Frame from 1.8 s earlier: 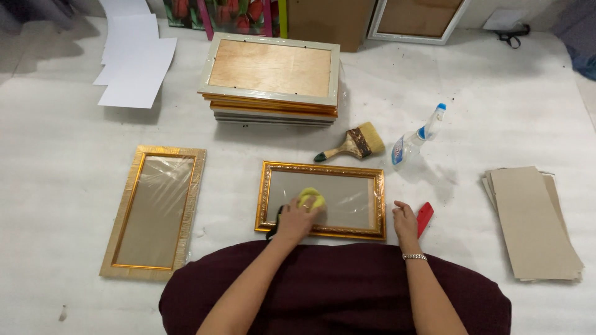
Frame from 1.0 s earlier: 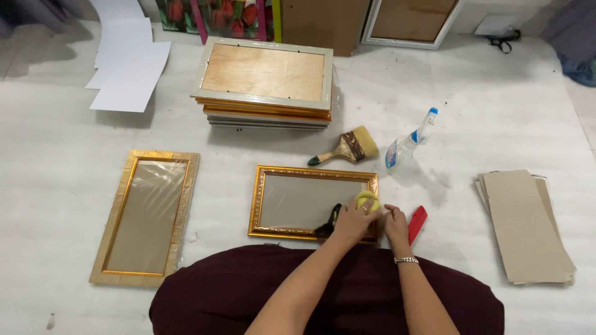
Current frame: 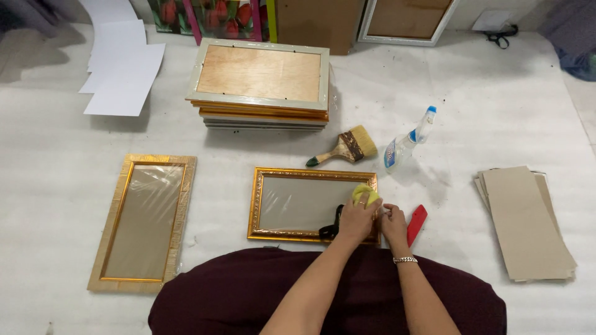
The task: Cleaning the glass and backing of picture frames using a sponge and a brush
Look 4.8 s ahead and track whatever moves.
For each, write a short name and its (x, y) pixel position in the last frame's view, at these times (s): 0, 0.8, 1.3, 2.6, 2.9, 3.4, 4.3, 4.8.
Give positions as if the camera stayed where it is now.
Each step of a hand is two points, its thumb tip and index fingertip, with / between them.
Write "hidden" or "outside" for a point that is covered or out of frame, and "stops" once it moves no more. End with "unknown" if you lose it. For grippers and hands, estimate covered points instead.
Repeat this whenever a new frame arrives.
yellow cleaning cloth with black trim: (364, 196) (300, 182) (357, 182) (371, 186) (363, 221) (348, 182) (314, 178) (305, 217)
left hand: (371, 211)/(380, 201) (310, 194)/(312, 178) (362, 193)/(370, 188) (368, 201)/(376, 185) (355, 236)/(364, 224) (345, 188)/(353, 185) (309, 189)/(317, 177) (296, 230)/(305, 218)

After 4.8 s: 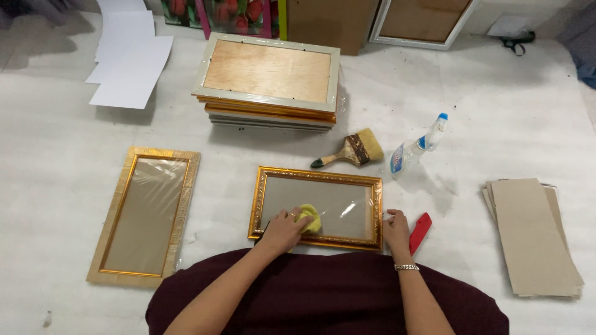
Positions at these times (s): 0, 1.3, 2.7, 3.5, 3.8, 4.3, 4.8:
yellow cleaning cloth with black trim: (307, 219) (274, 168) (312, 220) (341, 224) (341, 186) (369, 228) (368, 176)
left hand: (298, 231)/(308, 220) (272, 187)/(278, 164) (308, 230)/(318, 221) (334, 236)/(348, 226) (336, 194)/(349, 187) (362, 237)/(374, 231) (366, 185)/(376, 176)

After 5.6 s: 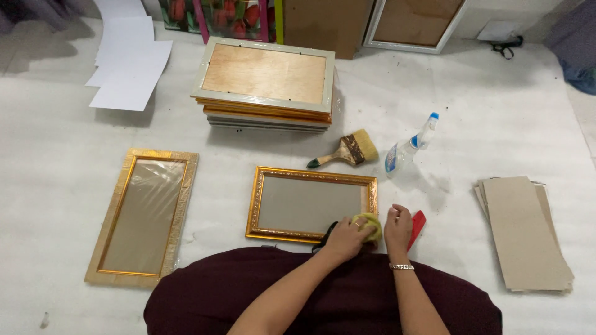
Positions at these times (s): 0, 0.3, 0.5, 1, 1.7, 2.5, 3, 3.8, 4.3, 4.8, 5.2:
ornate gold picture frame: (312, 206) (312, 206) (312, 206) (317, 202) (316, 202) (318, 219) (322, 182) (319, 203) stops
yellow cleaning cloth with black trim: (367, 227) (344, 232) (331, 236) (412, 196) (401, 201) stops
left hand: (362, 237)/(372, 228) (334, 250)/(341, 218) (313, 242)/(303, 208) (259, 215)/(249, 205) (256, 208)/(248, 205) (243, 214)/(246, 216) (251, 196)/(244, 185) (254, 215)/(250, 211) (261, 214)/(251, 207) stops
right hand: (393, 211)/(393, 207) (336, 238)/(342, 216) (353, 245)/(338, 225) (403, 212)/(424, 207) (373, 223)/(379, 212) (393, 223)/(385, 221) (375, 202)/(389, 188) (377, 216)/(381, 211) (376, 220)/(377, 215) (369, 220)/(380, 211) (368, 219)/(379, 211)

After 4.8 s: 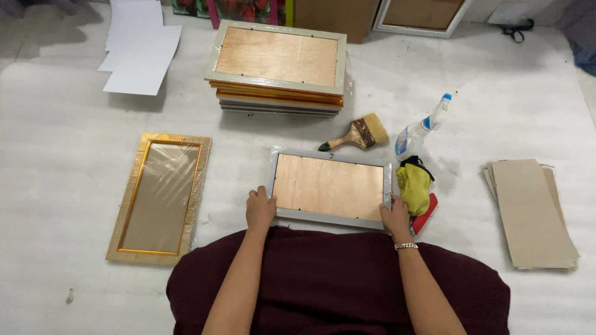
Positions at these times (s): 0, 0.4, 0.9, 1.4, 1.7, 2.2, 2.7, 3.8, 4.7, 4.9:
wide wooden paintbrush: (359, 133) (359, 133) (359, 133) (359, 133) (359, 133) (359, 133) (361, 130) (396, 183) (399, 194) (397, 157)
right hand: (380, 205)/(391, 197) (379, 204)/(390, 197) (378, 205)/(391, 198) (379, 205)/(392, 198) (379, 203)/(393, 195) (381, 201)/(393, 194) (350, 152)/(346, 145) (392, 184)/(399, 182) (389, 194)/(387, 181) (386, 152)/(389, 142)

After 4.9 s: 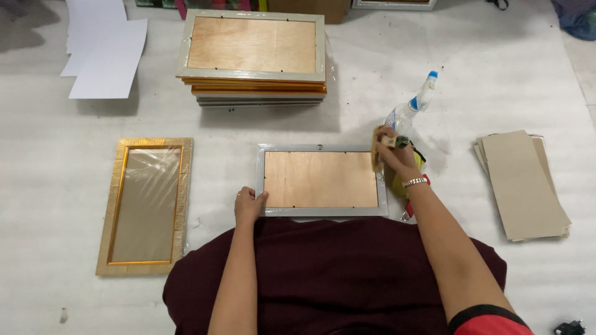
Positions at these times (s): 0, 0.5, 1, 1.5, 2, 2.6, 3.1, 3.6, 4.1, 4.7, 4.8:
wide wooden paintbrush: (386, 146) (386, 165) (395, 190) (318, 194) (287, 188) (269, 151) (338, 154) (358, 155) (264, 158) (382, 153) (386, 153)
left hand: (267, 194)/(255, 197) (267, 195)/(255, 198) (264, 197)/(256, 198) (245, 180)/(258, 194) (239, 181)/(259, 196) (242, 183)/(260, 199) stops
right hand: (374, 143)/(377, 132) (376, 167)/(377, 154) (397, 202)/(388, 189) (313, 206)/(304, 192) (273, 195)/(267, 179) (270, 158)/(254, 144) (339, 161)/(325, 150) (357, 163)/(352, 154) (259, 166)/(245, 152) (386, 161)/(377, 152) (391, 161)/(380, 151)

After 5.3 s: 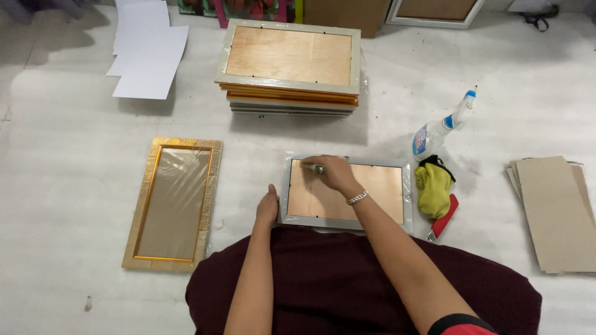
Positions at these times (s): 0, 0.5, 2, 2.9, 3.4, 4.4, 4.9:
wide wooden paintbrush: (312, 168) (349, 165) (336, 202) (310, 151) (366, 163) (290, 172) (388, 185)
right hand: (316, 171)/(302, 162) (348, 172)/(338, 160) (331, 219)/(332, 206) (297, 151)/(302, 133) (357, 161)/(363, 148) (277, 173)/(280, 156) (373, 183)/(381, 181)

